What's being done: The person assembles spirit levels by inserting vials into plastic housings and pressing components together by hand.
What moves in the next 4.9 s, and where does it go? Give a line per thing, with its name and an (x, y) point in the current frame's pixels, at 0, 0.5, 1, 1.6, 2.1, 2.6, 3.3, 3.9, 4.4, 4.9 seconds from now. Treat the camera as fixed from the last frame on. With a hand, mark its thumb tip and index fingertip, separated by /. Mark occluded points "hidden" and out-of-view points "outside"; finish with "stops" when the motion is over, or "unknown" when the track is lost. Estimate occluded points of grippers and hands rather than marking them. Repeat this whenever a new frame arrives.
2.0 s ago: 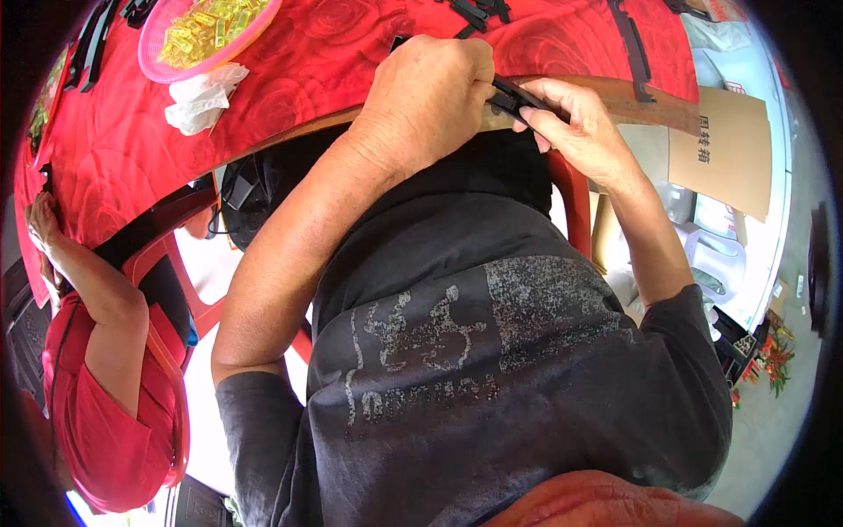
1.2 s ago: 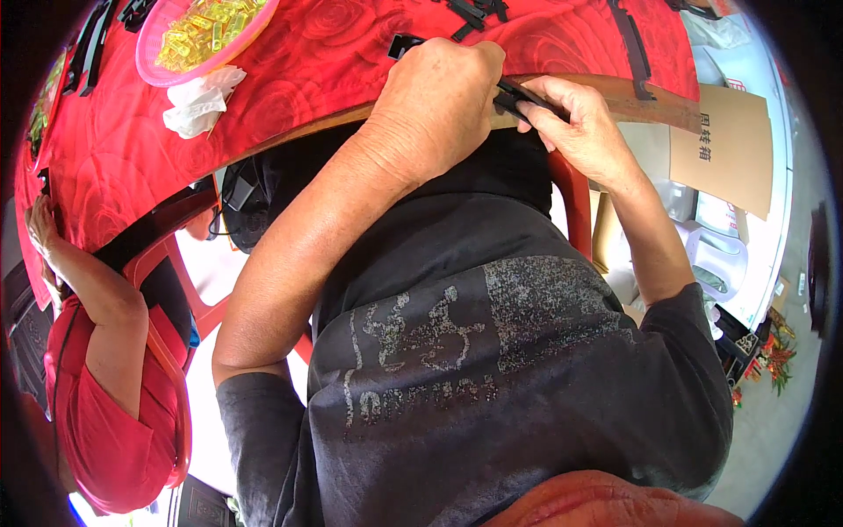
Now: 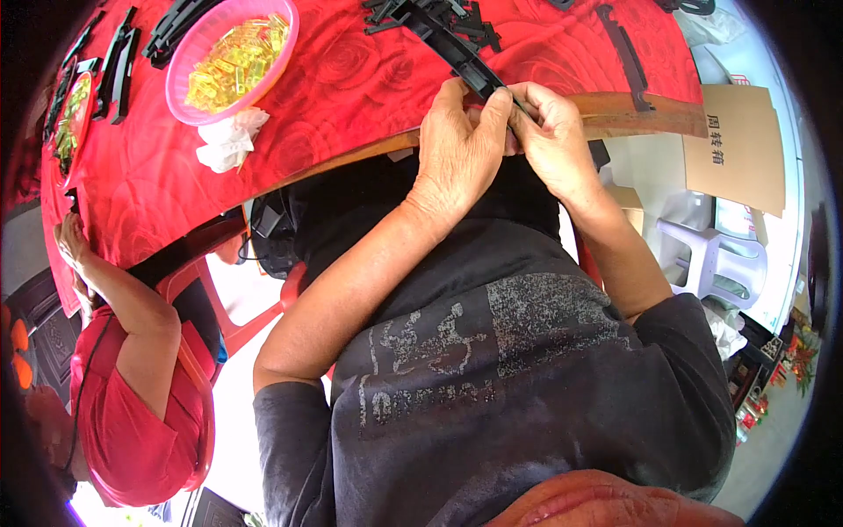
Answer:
black plastic level housing: (474, 72) (473, 53) (488, 59) (484, 55) (479, 64) (500, 88) (506, 96) (512, 94) (509, 100) (504, 106)
left hand: (511, 97)/(491, 96) (490, 73)/(478, 91) (499, 85)/(486, 83) (484, 74)/(476, 87) (475, 86)/(467, 107) (491, 109)/(484, 128) (502, 111)/(509, 124) (508, 110)/(514, 122) (507, 103)/(524, 116) (504, 111)/(523, 119)
right hand: (496, 104)/(489, 103) (489, 88)/(483, 100) (518, 80)/(488, 61) (506, 91)/(482, 64) (536, 70)/(508, 54) (544, 43)/(490, 38) (557, 52)/(501, 50) (567, 56)/(507, 55) (559, 63)/(489, 80) (547, 78)/(482, 98)

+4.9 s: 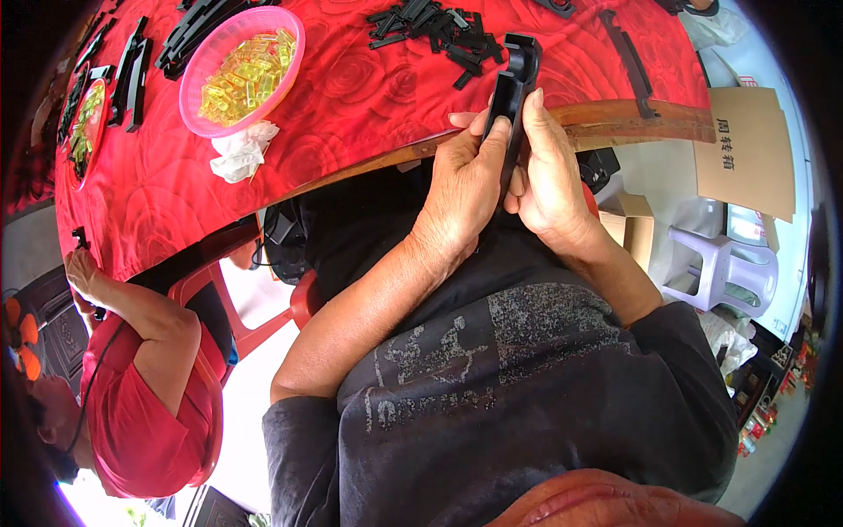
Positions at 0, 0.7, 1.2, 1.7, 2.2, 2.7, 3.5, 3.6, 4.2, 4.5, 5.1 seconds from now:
black plastic level housing: (506, 119) (512, 129) (517, 132) (518, 136) (515, 137) (535, 129) (538, 128) (537, 129) (533, 129) stops
left hand: (505, 123)/(525, 131) (503, 130)/(526, 151) (514, 142)/(530, 144) (518, 146)/(533, 139) (514, 155)/(527, 148) (520, 221)/(524, 151) (517, 212)/(527, 151) (517, 212)/(527, 149) (523, 229)/(524, 129) (513, 225)/(521, 133) (512, 222)/(518, 131)
right hand: (546, 90)/(484, 111) (548, 112)/(487, 143) (561, 106)/(495, 134) (567, 107)/(486, 128) (561, 101)/(488, 130) (594, 88)/(533, 79) (592, 89)/(535, 89) (591, 90)/(534, 89) (576, 94)/(517, 104) (570, 97)/(514, 112) (568, 93)/(512, 117)

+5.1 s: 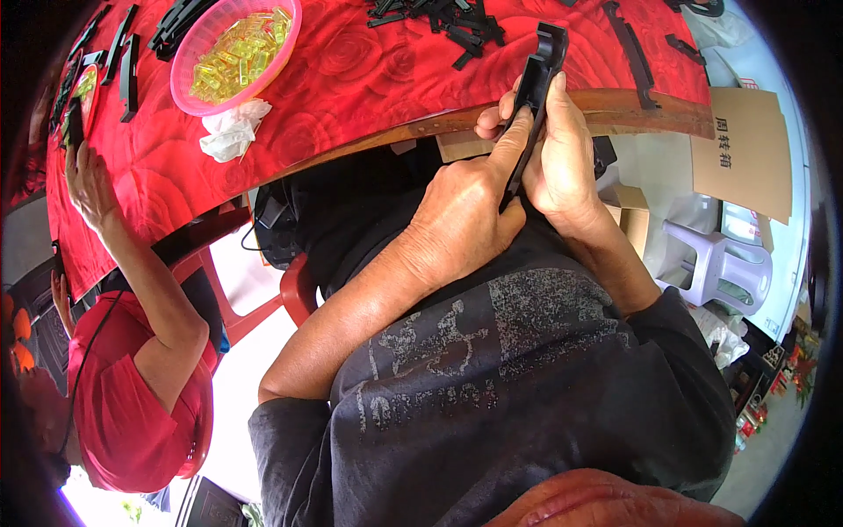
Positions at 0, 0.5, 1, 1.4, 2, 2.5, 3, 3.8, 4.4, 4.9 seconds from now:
left hand: (511, 205)/(519, 113) (523, 197)/(531, 133) (520, 196)/(523, 145) (527, 189)/(531, 122) (520, 195)/(531, 105) (515, 205)/(523, 127) (516, 202)/(519, 150) (511, 199)/(525, 116) (517, 189)/(526, 123) (522, 183)/(533, 114)
right hand: (572, 77)/(514, 98) (592, 73)/(537, 75) (581, 70)/(531, 75) (591, 66)/(539, 68) (583, 73)/(527, 80) (572, 83)/(524, 90) (580, 77)/(527, 79) (575, 83)/(521, 96) (582, 72)/(528, 82) (581, 75)/(518, 94)

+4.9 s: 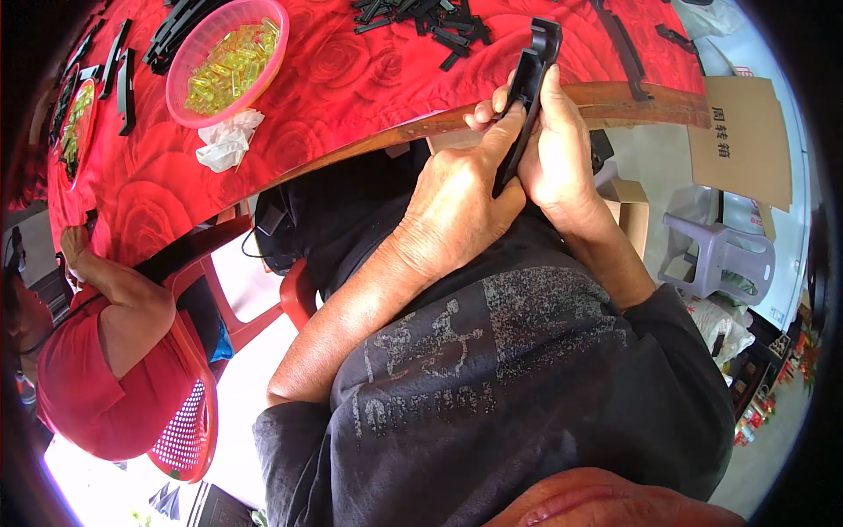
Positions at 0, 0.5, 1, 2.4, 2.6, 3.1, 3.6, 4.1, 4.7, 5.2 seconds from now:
black plastic level housing: (524, 105) (543, 109) (538, 121) (570, 100) (562, 102) (576, 116) (604, 139) (567, 123) (693, 60) (636, 50)
left hand: (511, 180)/(519, 111) (518, 180)/(517, 140) (497, 192)/(500, 119) (506, 149)/(493, 102) (505, 154)/(496, 115) (491, 144)/(484, 100) (496, 143)/(526, 70) (490, 150)/(512, 93) (492, 158)/(497, 130) (491, 174)/(494, 151)
right hand: (566, 69)/(504, 91) (582, 68)/(517, 84) (555, 79)/(496, 103) (543, 70)/(501, 59) (537, 70)/(501, 66) (563, 64)/(517, 58) (567, 65)/(518, 56) (541, 70)/(503, 76) (655, 23)/(642, 21) (614, 15)/(615, 22)

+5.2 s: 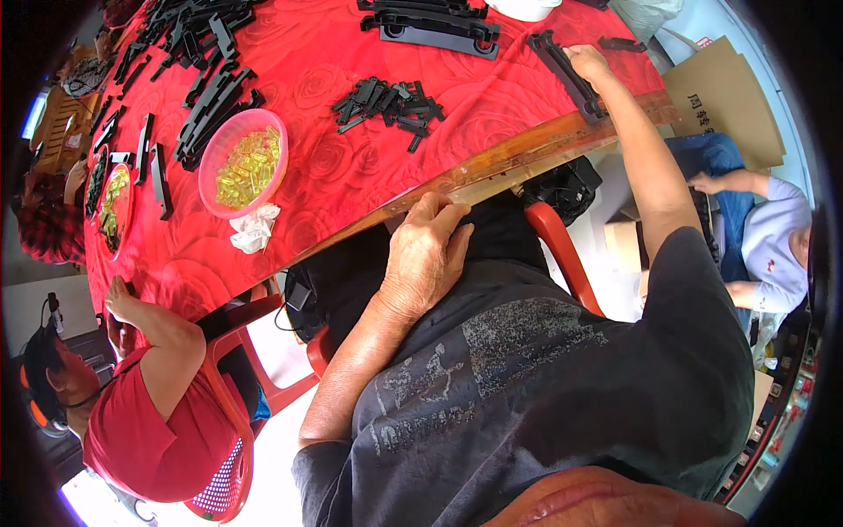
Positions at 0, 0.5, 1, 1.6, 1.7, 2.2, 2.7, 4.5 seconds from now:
black plastic level housing: (440, 38) (440, 38) (435, 39) (462, 91) (460, 104) (454, 136) (445, 132) (407, 181)
left hand: (464, 231)/(462, 211) (466, 233)/(465, 213) (465, 236)/(461, 219) (445, 212)/(443, 202) (427, 196)/(422, 190) (266, 154)/(266, 151) (269, 174)/(265, 170) (416, 165)/(408, 151)
right hand: (562, 47)/(566, 53) (548, 52)/(568, 49) (480, 57)/(504, 24) (503, 108)/(503, 101) (505, 122)/(500, 120) (491, 162)/(471, 147) (459, 184)/(452, 157) (459, 170)/(438, 168)

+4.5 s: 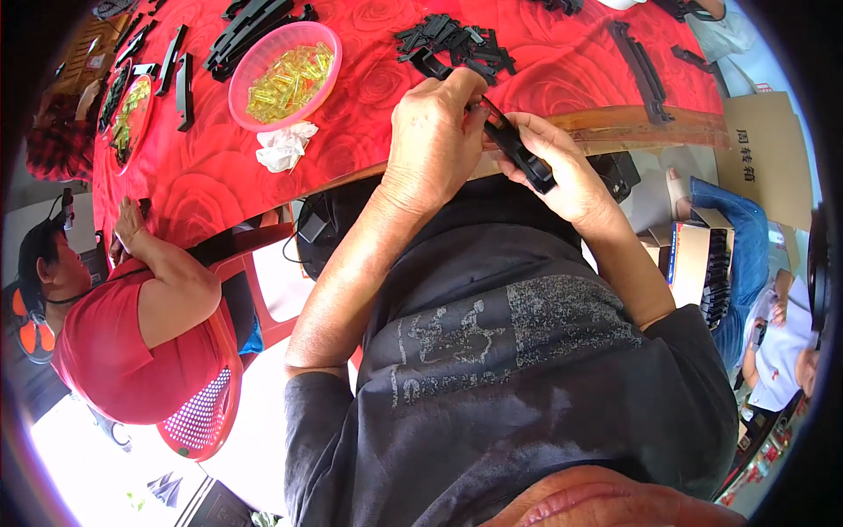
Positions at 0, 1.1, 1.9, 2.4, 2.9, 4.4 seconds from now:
black plastic level housing: (490, 121) (494, 105) (488, 92) (491, 96) (495, 91) (509, 129)
small yellow vial: hidden hidden hidden (493, 114) hidden (513, 128)
left hand: (480, 111)/(476, 94) (481, 113)/(487, 81) (487, 123)/(484, 78) (481, 126)/(490, 88) (489, 136)/(497, 89) (501, 142)/(491, 136)
right hand: (524, 127)/(500, 121) (523, 123)/(492, 108) (506, 127)/(492, 98) (501, 132)/(486, 103) (503, 134)/(492, 100) (555, 91)/(514, 87)

